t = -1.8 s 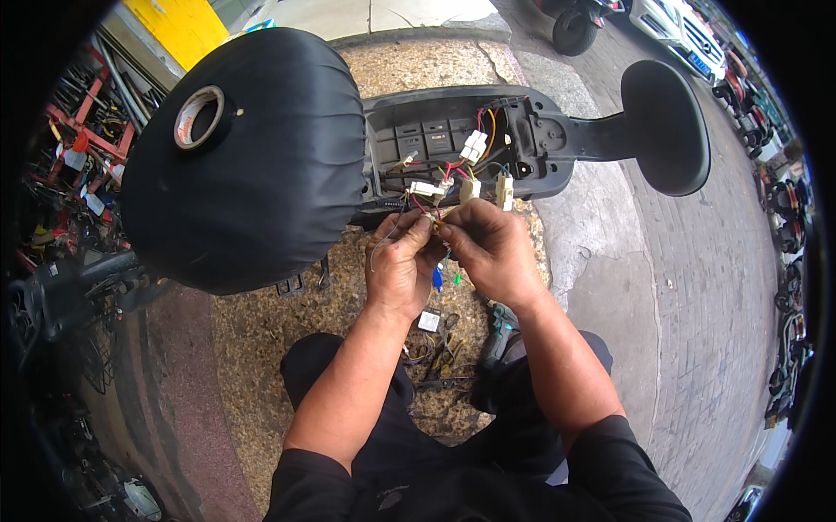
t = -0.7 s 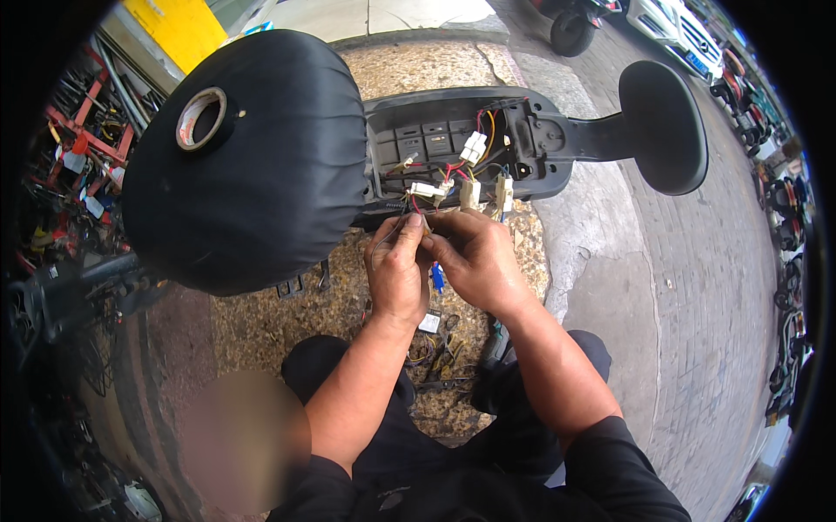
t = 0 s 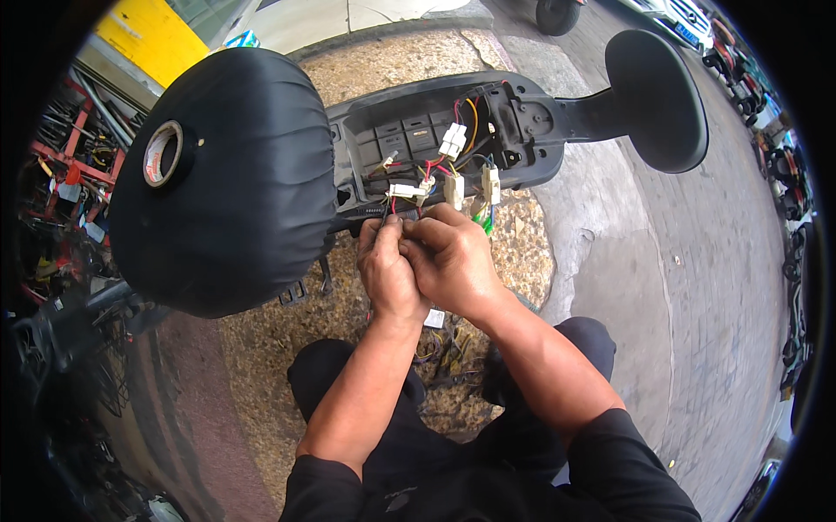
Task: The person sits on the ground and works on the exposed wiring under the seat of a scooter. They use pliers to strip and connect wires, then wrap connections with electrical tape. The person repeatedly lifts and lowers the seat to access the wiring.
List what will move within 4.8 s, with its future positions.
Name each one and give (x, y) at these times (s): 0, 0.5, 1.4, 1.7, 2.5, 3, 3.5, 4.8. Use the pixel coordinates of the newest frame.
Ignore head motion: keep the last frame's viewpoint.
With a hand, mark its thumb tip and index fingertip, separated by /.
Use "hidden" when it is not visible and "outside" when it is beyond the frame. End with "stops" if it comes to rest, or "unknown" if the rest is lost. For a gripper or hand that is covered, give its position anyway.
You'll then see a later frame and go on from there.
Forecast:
black electric scooter: (255, 187) (255, 187) (255, 187) (255, 187) (255, 187) (232, 250) (207, 260) (163, 350)
wiring harness with plastic connectors: (425, 202) (425, 210) (426, 209) (426, 206) (446, 251) stops
left hand: (389, 219)/(397, 226) (375, 211)/(401, 211) (392, 224)/(410, 214) (400, 223)/(412, 220) (156, 384)/(144, 369) unknown
right hand: (410, 243)/(409, 235) (411, 258)/(420, 226) (415, 241)/(419, 232) (421, 249)/(423, 229) (506, 227)/(506, 235) (578, 47)/(577, 31) (613, 57)/(613, 54) (658, 92)/(672, 90)

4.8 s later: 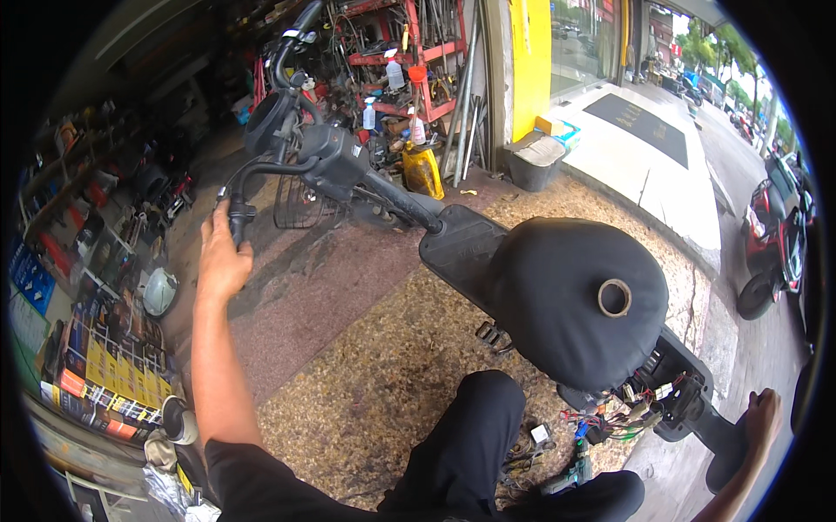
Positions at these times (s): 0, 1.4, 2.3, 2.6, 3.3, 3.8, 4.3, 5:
black electric scooter: (542, 300) (458, 256) (556, 303) (552, 301) (544, 304) (544, 303) (544, 304) (549, 292)
roll of black electrical tape: (614, 298) hidden (569, 415) (512, 450) (506, 439) stops
left hand: (241, 241)/(221, 197) (218, 255)/(204, 244) (201, 233)/(188, 214) (197, 228)/(185, 210) (203, 226)/(193, 219) (204, 227)/(199, 225) (201, 224)/(193, 214) (199, 217)/(192, 207)
right hand: (758, 396)/(765, 398) (293, 82)/(310, 96) (574, 410)/(567, 402) (510, 448)/(514, 446) (652, 280)/(661, 268) (633, 243)/(648, 243) (632, 244)/(650, 246) unknown

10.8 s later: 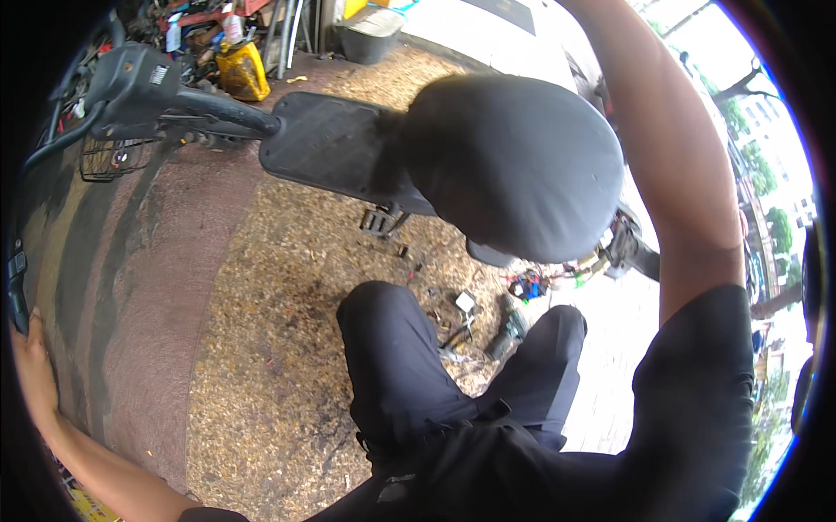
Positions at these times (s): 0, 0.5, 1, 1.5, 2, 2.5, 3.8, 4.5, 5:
black electric scooter: hidden (469, 183) (478, 185) (410, 170) (402, 162) (402, 161) (404, 172) (404, 173) (391, 160)
right hand: outside (582, 113)/(570, 106) (595, 120)/(592, 106) (534, 291)/(529, 300) (507, 311)/(507, 308) (502, 298)/(500, 295) (520, 284)/(513, 281) (510, 282)/(510, 280) (524, 301)/(517, 301)

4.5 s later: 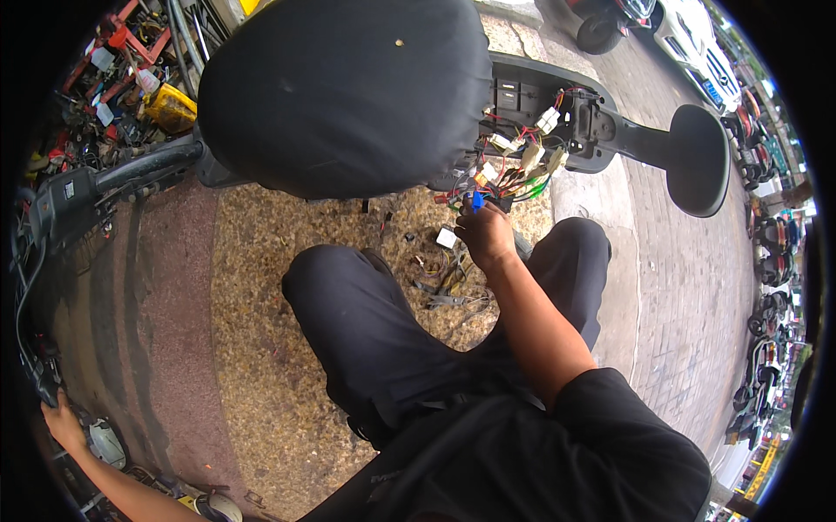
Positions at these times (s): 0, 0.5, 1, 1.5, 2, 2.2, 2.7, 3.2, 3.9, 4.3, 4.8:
black electric scooter: (340, 130) (323, 123) (315, 129) (279, 148) (258, 176) (274, 167) (315, 125) (335, 129) (338, 125) (333, 120) (261, 137)
metal scissors: (461, 301) (461, 301) (461, 301) hidden hidden hidden (454, 274) (509, 246) (558, 227) (573, 213) outside
left hand: (56, 388)/(44, 392) (54, 385)/(42, 389) (49, 386)/(41, 390) (53, 405)/(42, 409) unknown
right hand: (468, 206)/(468, 204) (493, 224)/(485, 226) (479, 250)/(474, 247) (445, 274)/(456, 271) (447, 287)/(453, 286) (453, 275)/(457, 278) (448, 274)/(449, 277) (491, 277)/(500, 272) (532, 243)/(544, 224) (557, 226)/(566, 201) (487, 12)/(493, 5)

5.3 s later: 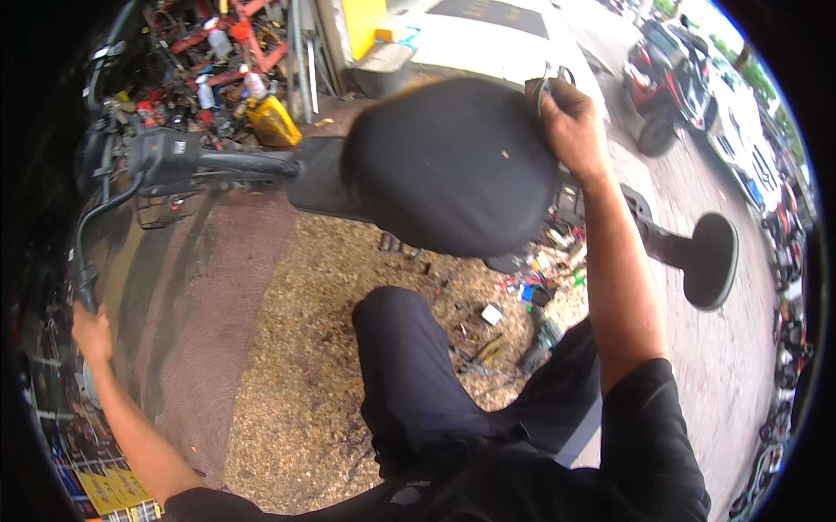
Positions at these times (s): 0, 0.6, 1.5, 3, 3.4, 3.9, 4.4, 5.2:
black electric scooter: (425, 189) (422, 191) (402, 169) (203, 162) (209, 164) (352, 168) (441, 189) (423, 171)
metal scissors: (547, 91) (584, 288) (479, 64) hidden hidden hidden (603, 78) (548, 313)
left hand: (97, 306)/(84, 305) (89, 305)/(76, 302) (105, 312)/(92, 312) (108, 321)/(91, 313) (108, 322)/(92, 314) (101, 319)/(87, 309) (90, 297)/(71, 290) (86, 279)/(68, 274)
right hand: (537, 94)/(528, 94) (569, 304)/(581, 278) (465, 67)/(473, 62) unknown

